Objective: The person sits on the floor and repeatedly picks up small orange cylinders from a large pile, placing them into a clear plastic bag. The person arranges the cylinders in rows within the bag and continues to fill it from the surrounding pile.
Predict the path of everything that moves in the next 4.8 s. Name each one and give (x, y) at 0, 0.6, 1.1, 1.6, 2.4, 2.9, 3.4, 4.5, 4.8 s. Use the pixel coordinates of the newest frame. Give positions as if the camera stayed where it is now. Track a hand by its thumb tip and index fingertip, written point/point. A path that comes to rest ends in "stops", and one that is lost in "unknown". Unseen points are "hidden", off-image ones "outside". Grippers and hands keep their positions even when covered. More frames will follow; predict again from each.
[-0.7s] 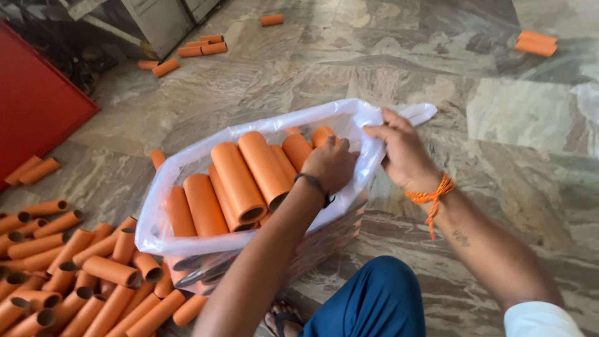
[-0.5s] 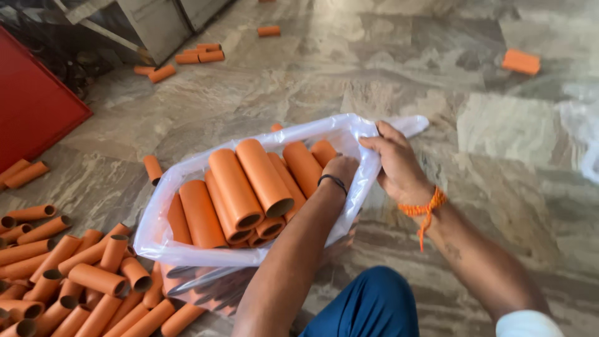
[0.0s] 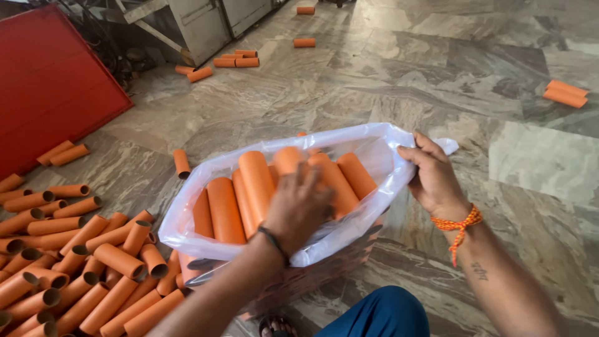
clear plastic bag of orange tubes: (285, 211) (283, 209) (312, 207) stops
large bunch of orange tubes: hidden hidden outside outside outside outside outside outside (39, 329)
left hand: (331, 206)/(333, 193) (238, 228)/(223, 193) outside outside outside outside outside outside outside
right hand: (401, 150)/(397, 143) (331, 255)/(332, 223) outside outside outside (128, 330)/(127, 322) outside/(100, 327) (129, 320)/(130, 313) (118, 304)/(118, 293)

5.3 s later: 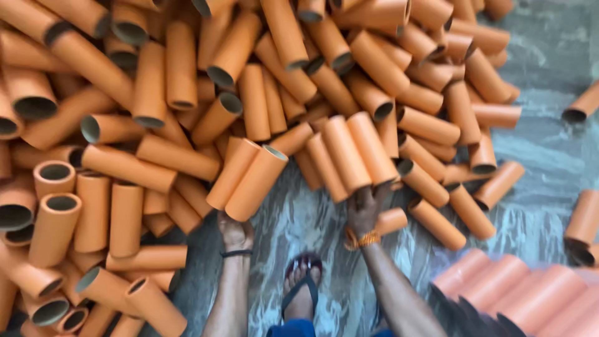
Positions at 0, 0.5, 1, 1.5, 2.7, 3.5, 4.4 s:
clear plastic bag of orange tubes: (519, 300) (519, 300) (519, 300) (519, 300) (519, 300) (519, 300) outside
small bunch of orange tubes: (246, 180) (247, 163) (270, 187) (249, 260) outside outside outside
large bunch of orange tubes: (349, 155) (364, 138) (346, 126) (400, 276) hidden outside outside
left hand: (230, 200)/(230, 186) (238, 179)/(230, 172) (269, 216)/(258, 205) (258, 291)/(267, 266) outside outside outside
right hand: (356, 191)/(365, 177) (384, 161)/(389, 151) (338, 166)/(349, 154) (415, 305)/(412, 284) unknown

